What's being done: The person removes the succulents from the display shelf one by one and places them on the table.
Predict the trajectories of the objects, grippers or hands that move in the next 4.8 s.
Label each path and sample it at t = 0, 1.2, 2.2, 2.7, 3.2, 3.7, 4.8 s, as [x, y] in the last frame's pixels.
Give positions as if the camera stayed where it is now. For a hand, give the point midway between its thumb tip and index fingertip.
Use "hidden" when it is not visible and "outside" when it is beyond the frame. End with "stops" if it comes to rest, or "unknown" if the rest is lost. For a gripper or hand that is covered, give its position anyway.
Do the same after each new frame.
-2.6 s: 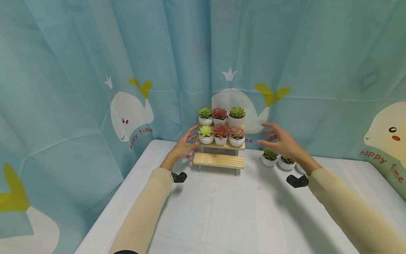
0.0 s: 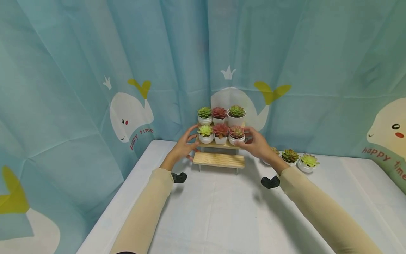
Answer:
pink-green succulent in round white pot: [237, 135] [240, 133] [248, 147] [259, 160] [268, 168] [270, 173] [272, 175]
right hand: [238, 137] [242, 135] [250, 149] [261, 161] [271, 168] [272, 174] [273, 176]

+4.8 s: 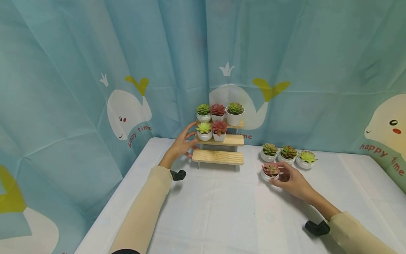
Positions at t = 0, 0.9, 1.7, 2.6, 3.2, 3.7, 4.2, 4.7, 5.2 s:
right hand: [272, 173] [271, 174] [276, 163] [270, 143] [245, 134] [230, 132] [223, 133] stops

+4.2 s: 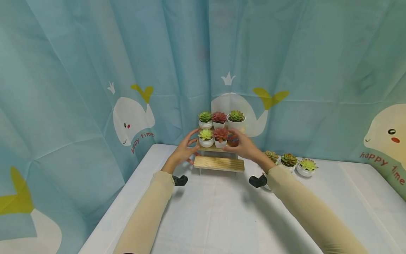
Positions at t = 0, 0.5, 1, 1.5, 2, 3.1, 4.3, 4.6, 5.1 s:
red succulent in square white pot: [221, 138] [221, 138] [220, 138] [220, 138] [220, 139] [238, 146] [291, 164] [295, 168] [297, 175]
right hand: [224, 139] [223, 139] [222, 140] [222, 140] [222, 141] [239, 147] [292, 165] [296, 170] [298, 177]

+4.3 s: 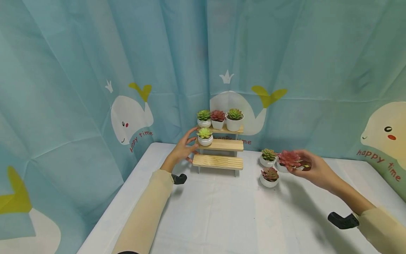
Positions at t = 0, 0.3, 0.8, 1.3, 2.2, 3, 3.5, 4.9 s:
red succulent in square white pot: [289, 162] [293, 166] [295, 173] [292, 177] stops
right hand: [290, 163] [295, 168] [296, 174] [293, 179] [293, 179] [293, 179] [302, 174] [284, 144]

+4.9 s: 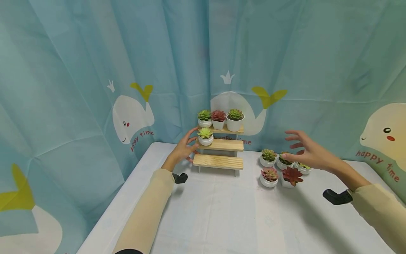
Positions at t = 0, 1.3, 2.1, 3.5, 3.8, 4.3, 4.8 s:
lime-green succulent in round white pot: [206, 137] [206, 137] [206, 136] [206, 136] [207, 138] [211, 137] [220, 140]
right hand: [284, 144] [216, 136] [206, 136] [206, 136] [208, 137] [211, 137] [221, 140]

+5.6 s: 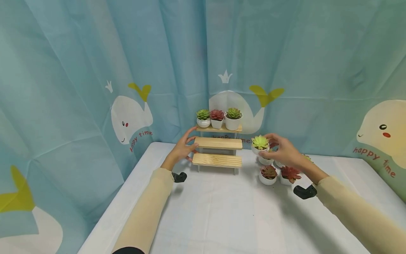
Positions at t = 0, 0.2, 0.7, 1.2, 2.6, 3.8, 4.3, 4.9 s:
lime-green succulent in round white pot: [260, 145] [272, 146] [304, 153] [314, 162] [310, 178] stops
right hand: [261, 146] [274, 147] [305, 153] [315, 164] [313, 179] stops

